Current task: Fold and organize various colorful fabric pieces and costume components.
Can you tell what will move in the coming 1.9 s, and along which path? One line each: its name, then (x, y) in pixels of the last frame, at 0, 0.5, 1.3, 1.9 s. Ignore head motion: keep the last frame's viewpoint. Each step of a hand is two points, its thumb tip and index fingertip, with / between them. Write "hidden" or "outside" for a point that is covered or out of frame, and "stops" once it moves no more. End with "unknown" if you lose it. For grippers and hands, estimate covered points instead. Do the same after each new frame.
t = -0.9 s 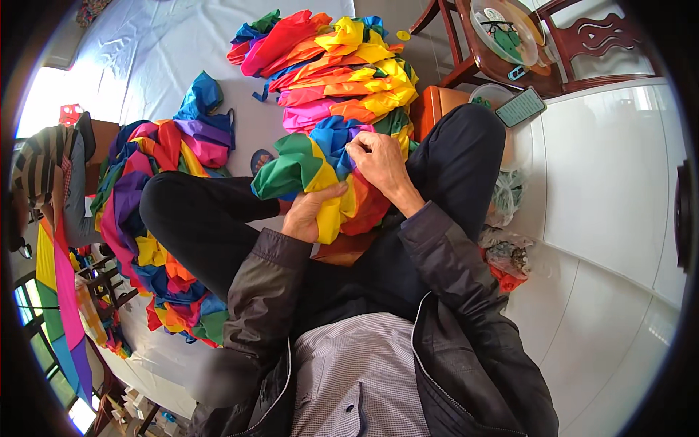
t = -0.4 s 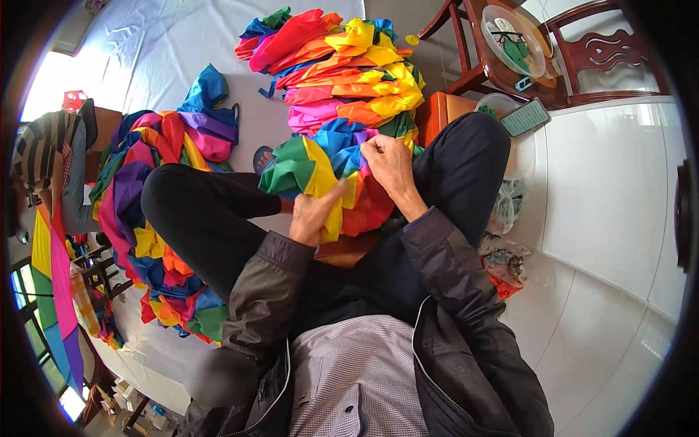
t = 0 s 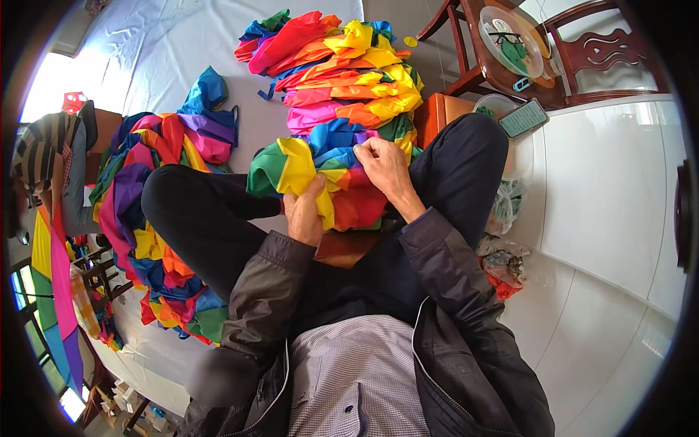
right hand: (356, 146)/(362, 153) (343, 147)/(352, 154) (334, 151)/(348, 161) (334, 145)/(346, 157)

